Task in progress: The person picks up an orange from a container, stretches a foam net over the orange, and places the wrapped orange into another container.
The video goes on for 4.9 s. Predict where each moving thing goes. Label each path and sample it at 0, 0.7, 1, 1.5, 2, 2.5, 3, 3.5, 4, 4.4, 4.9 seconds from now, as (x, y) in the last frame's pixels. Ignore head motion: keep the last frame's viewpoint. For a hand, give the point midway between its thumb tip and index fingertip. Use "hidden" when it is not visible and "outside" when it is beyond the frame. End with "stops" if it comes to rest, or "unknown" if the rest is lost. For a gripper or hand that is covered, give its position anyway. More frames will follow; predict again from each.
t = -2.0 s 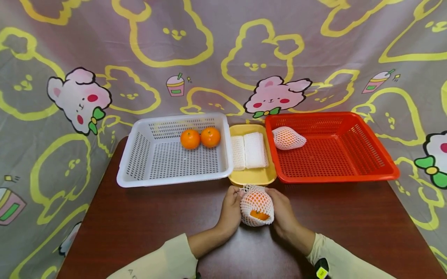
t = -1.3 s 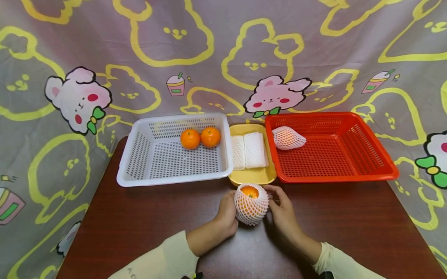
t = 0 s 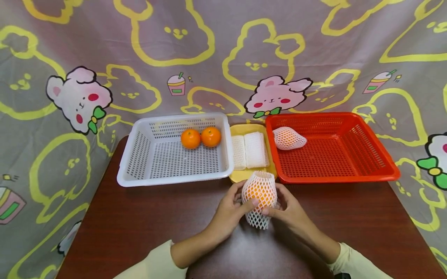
orange: (259, 195) (276, 190) (306, 157) (322, 128) (322, 136) (320, 140) (321, 140) (324, 142) stops
white foam net: (258, 199) (276, 194) (306, 158) (320, 128) (320, 136) (320, 141) (321, 141) (325, 143) stops
left hand: (254, 189) (264, 186) (276, 183) (295, 180) (292, 179) unknown
right hand: (263, 196) (279, 189) (306, 158) (323, 127) (323, 137) (320, 140) (322, 138) (312, 131) (260, 130) (218, 128) (210, 129)

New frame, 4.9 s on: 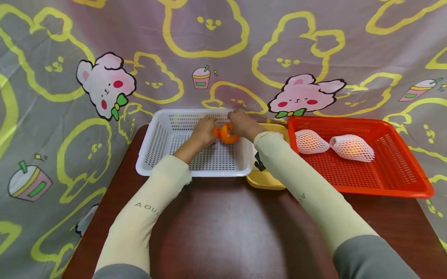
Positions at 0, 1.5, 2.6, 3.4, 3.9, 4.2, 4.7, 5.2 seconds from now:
orange: (215, 133) (217, 121) (279, 198) (275, 216) stops
left hand: (216, 130) (217, 120) (277, 199) (273, 215) stops
right hand: (230, 126) (220, 120) (282, 200) (277, 218) (276, 214) (271, 185) (261, 153) (261, 151)

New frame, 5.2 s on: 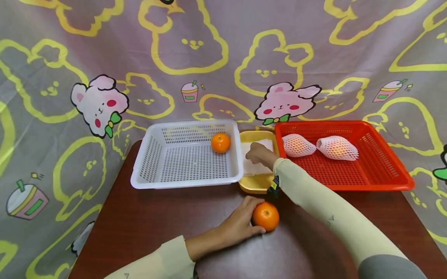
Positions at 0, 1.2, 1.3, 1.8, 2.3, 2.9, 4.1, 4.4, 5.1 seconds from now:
white foam net: (249, 160) (252, 149) (256, 148) (263, 176) (272, 196) (272, 202) (262, 196) (266, 195) (268, 198)
left hand: (265, 216) (265, 215) (265, 216) (265, 216) (260, 200) (263, 198) (262, 197) (263, 198) (254, 185)
right hand: (250, 157) (256, 148) (259, 148) (266, 174) (275, 195) (272, 208) (268, 197) (274, 189) (280, 187)

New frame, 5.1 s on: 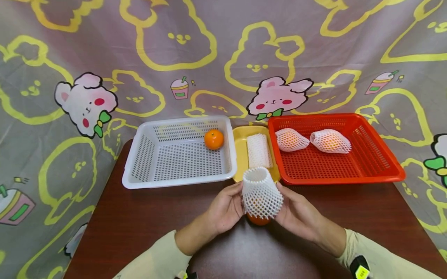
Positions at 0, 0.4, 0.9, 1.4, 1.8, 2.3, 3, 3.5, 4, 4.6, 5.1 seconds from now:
orange: (259, 212) (259, 212) (259, 212) (260, 209) (262, 208) (261, 207) (258, 202) (259, 197) (267, 196) (267, 195) (284, 177)
white foam net: (261, 195) (262, 195) (260, 210) (260, 210) (262, 210) (261, 208) (258, 204) (259, 200) (267, 199) (267, 198) (284, 179)
left hand: (247, 182) (243, 184) (244, 199) (243, 199) (247, 199) (248, 198) (249, 194) (247, 191) (248, 186) (261, 191) (267, 177)
right hand: (273, 184) (280, 181) (273, 193) (271, 200) (271, 200) (268, 194) (271, 195) (267, 197) (270, 195) (271, 195) (285, 173)

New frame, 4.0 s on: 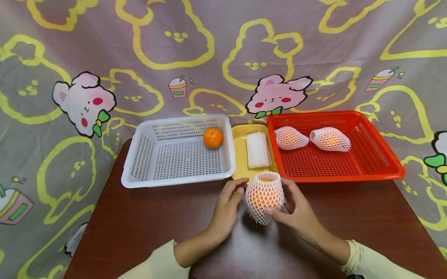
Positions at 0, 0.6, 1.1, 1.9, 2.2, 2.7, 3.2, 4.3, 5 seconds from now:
orange: (265, 195) (265, 194) (282, 176) (296, 156) (295, 158) (295, 158) (295, 158) (299, 158) (299, 158)
white foam net: (265, 198) (265, 197) (282, 178) (294, 156) (293, 159) (293, 159) (294, 158) (301, 158) (301, 158)
left hand: (247, 185) (259, 190) (265, 176) (293, 179) (294, 179) (295, 179) (295, 178) (201, 134) (207, 138)
right hand: (269, 194) (270, 194) (284, 172) (297, 156) (296, 158) (295, 157) (295, 156) (216, 129) (212, 134)

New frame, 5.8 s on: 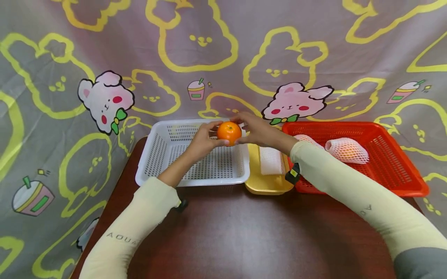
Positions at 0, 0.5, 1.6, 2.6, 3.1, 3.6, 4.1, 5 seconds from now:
orange: (229, 133) (258, 154) (277, 217) (273, 220) stops
left hand: (227, 132) (253, 152) (275, 217) (269, 217) (267, 215) (267, 215) (268, 215) (264, 195)
right hand: (233, 132) (261, 154) (282, 218) (277, 220) (274, 211) (267, 160) (268, 147) (267, 152)

